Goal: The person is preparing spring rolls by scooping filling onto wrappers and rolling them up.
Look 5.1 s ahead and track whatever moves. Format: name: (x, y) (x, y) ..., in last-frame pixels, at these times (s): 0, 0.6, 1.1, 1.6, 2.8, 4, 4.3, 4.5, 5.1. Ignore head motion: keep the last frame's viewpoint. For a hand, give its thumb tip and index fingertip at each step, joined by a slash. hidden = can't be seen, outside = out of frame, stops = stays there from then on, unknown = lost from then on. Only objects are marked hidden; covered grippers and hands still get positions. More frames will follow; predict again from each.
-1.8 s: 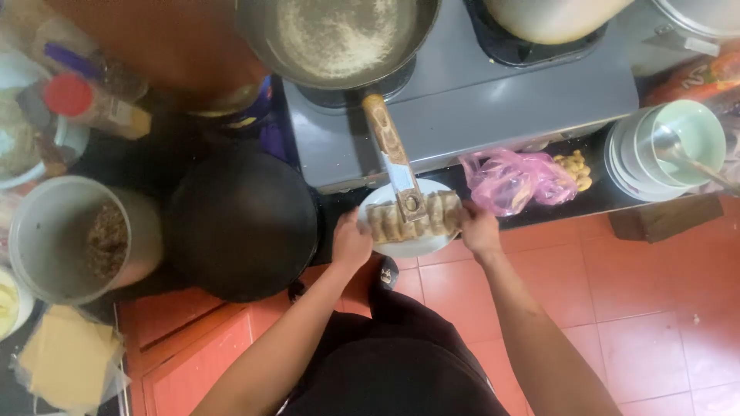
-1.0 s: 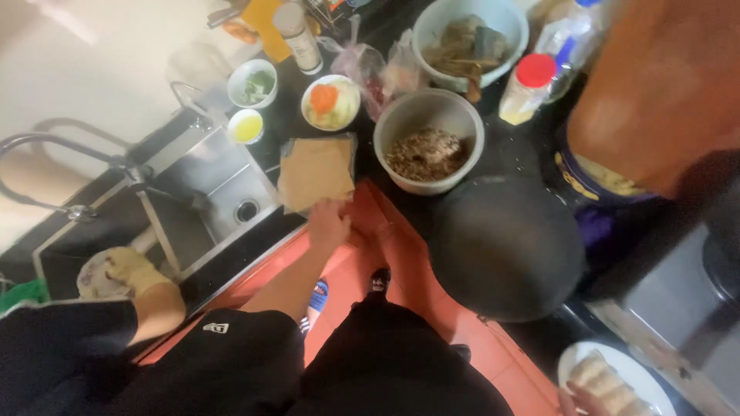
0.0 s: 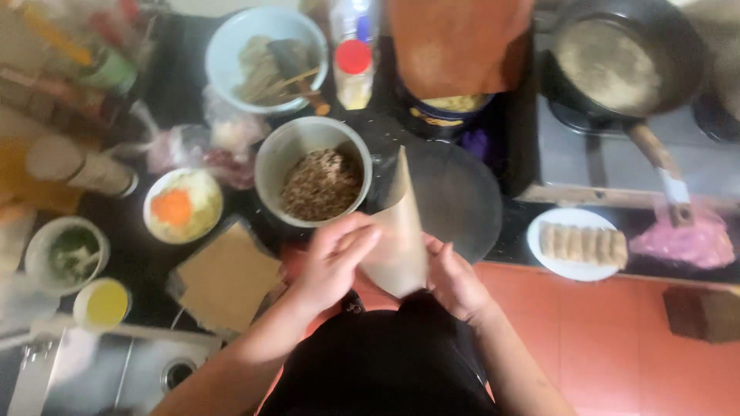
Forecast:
square rice paper wrapper: (395, 235) (426, 220) (430, 216) (440, 208) stops
metal spoon: hidden hidden hidden hidden hidden hidden (313, 167) (330, 164) (312, 176)
scoop of minced filling: hidden hidden hidden hidden hidden hidden (287, 168) (304, 165) hidden
left hand: (376, 234)/(383, 226) (402, 236)/(397, 242) (428, 244)/(424, 254) (426, 246)/(414, 253) (273, 205)/(268, 206) (278, 207)/(275, 205) (274, 216)/(279, 216) (284, 222)/(286, 223) (278, 208)/(279, 209)
right hand: (443, 237)/(408, 231) (451, 204)/(457, 198) (438, 190)/(446, 167) (365, 195)/(370, 167) (291, 171)/(294, 172) (299, 187)/(301, 196) (332, 156)/(325, 163) (344, 153)/(339, 159) (318, 180)/(319, 180)

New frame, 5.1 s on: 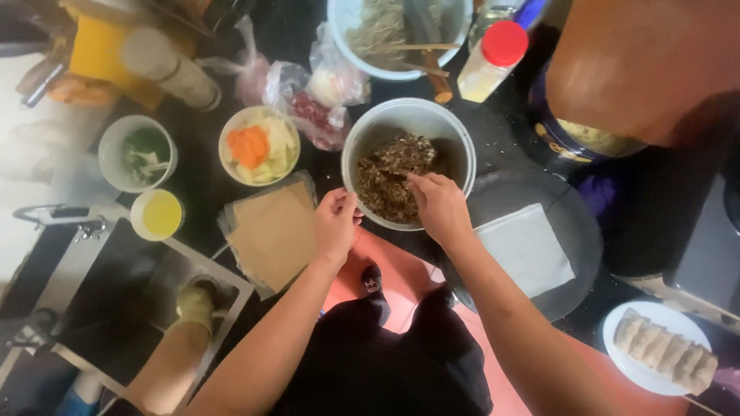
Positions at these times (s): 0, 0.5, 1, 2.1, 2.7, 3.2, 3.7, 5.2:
metal spoon: (404, 176) hidden hidden (527, 228) (537, 295) (548, 294) (552, 296) (408, 195)
scoop of minced filling: hidden hidden hidden (495, 212) (516, 283) (513, 288) (509, 281) (512, 278)
left hand: (354, 194)/(354, 194) (352, 195)/(351, 195) (353, 195)/(352, 194) (397, 267)/(392, 267) (502, 298)/(505, 271) (507, 308)/(500, 274) (506, 296)/(516, 262) (380, 258)/(371, 251)
right hand: (409, 183)/(409, 182) (421, 190)/(425, 197) (387, 196)/(389, 198) (572, 230)/(547, 228) (562, 313)/(555, 301) (577, 317)/(567, 305) (577, 318)/(570, 307) (420, 203)/(416, 202)

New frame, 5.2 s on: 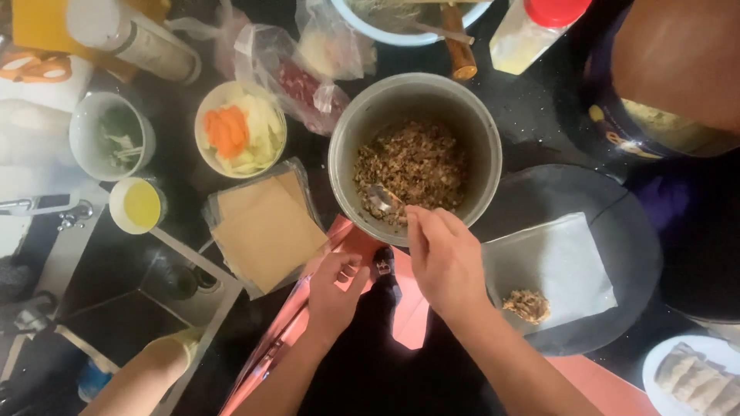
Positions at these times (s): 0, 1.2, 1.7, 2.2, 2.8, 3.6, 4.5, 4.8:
square rice paper wrapper: (546, 274) (546, 274) (546, 274) (546, 274) (546, 274) (539, 273) (531, 247) (539, 255)
metal spoon: (395, 207) (396, 204) (569, 296) (546, 330) (443, 224) hidden hidden hidden
scoop of minced filling: (526, 306) (526, 306) (526, 306) (526, 306) (526, 306) (526, 306) (541, 276) (536, 279)
left hand: (368, 269)/(359, 259) (355, 270)/(349, 260) (397, 280)/(392, 269) (437, 307)/(440, 297) (395, 294)/(395, 282) (510, 335)/(501, 330) (529, 288)/(544, 267) (523, 287)/(531, 265)
right hand: (410, 219)/(406, 215) (425, 193)/(411, 203) (618, 326)/(605, 321) (560, 354)/(563, 343) (468, 253)/(465, 242) (540, 344)/(546, 334) (547, 254)/(550, 251) (536, 292)/(543, 265)

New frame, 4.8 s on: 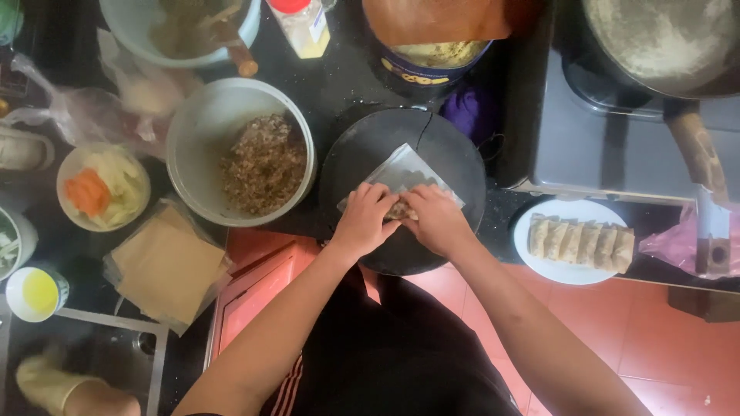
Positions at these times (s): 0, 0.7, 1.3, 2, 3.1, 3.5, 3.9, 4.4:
left hand: (398, 223)/(395, 202) (397, 228)/(393, 216) (401, 218)/(393, 217) (404, 207)/(402, 204) (391, 239)/(371, 195) (395, 244)/(376, 198) (396, 243)/(376, 198) (367, 229)/(352, 211)
right hand: (405, 222)/(404, 199) (409, 229)/(412, 215) (411, 221)/(414, 219) (409, 220)/(412, 206) (389, 244)/(403, 203) (387, 249)/(403, 203) stops

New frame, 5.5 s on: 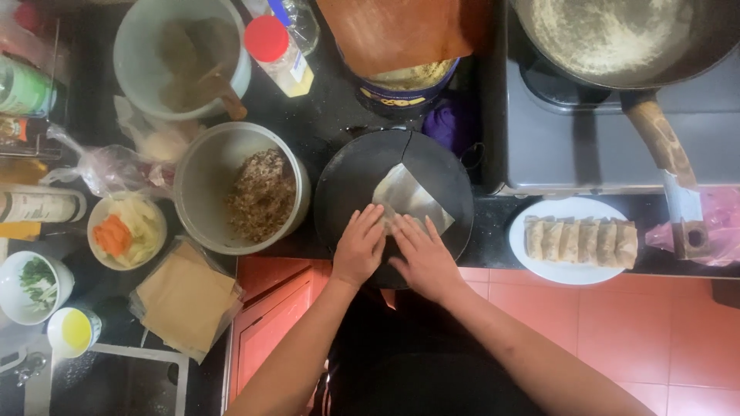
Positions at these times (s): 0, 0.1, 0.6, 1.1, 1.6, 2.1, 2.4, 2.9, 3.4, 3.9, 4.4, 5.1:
right hand: (388, 261)/(392, 226) (400, 232)/(400, 220) (379, 188)/(379, 180) (369, 196)/(380, 196) (406, 181)/(413, 181) (425, 255)/(434, 242) (394, 257)/(418, 222) (384, 265)/(416, 219) (384, 262)/(417, 218) (381, 266)/(413, 219) (412, 233)/(418, 245) (399, 232)/(396, 223)

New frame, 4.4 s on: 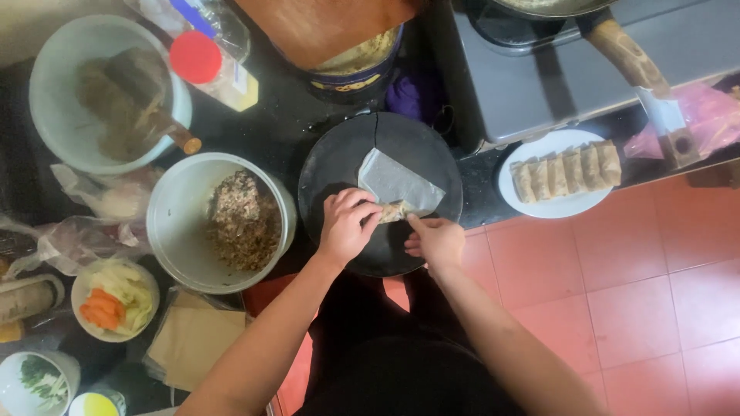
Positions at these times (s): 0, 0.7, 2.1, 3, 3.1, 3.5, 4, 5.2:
square rice paper wrapper: (395, 193) (379, 190) (380, 189) (379, 181) (380, 182) (380, 184) (379, 183) (380, 193)
left hand: (380, 214)/(380, 212) (378, 211)/(376, 211) (383, 205)/(380, 208) (374, 192)/(373, 189) (377, 190)/(371, 185) (374, 193)/(370, 187) (379, 208)/(378, 191) (378, 210)/(369, 197)
right hand: (408, 214)/(416, 223) (396, 217)/(391, 209) (390, 210)/(391, 205) (391, 189)/(391, 187) (389, 187)/(390, 186) (394, 191)/(394, 181) (390, 206)/(386, 188) (397, 212)/(396, 195)

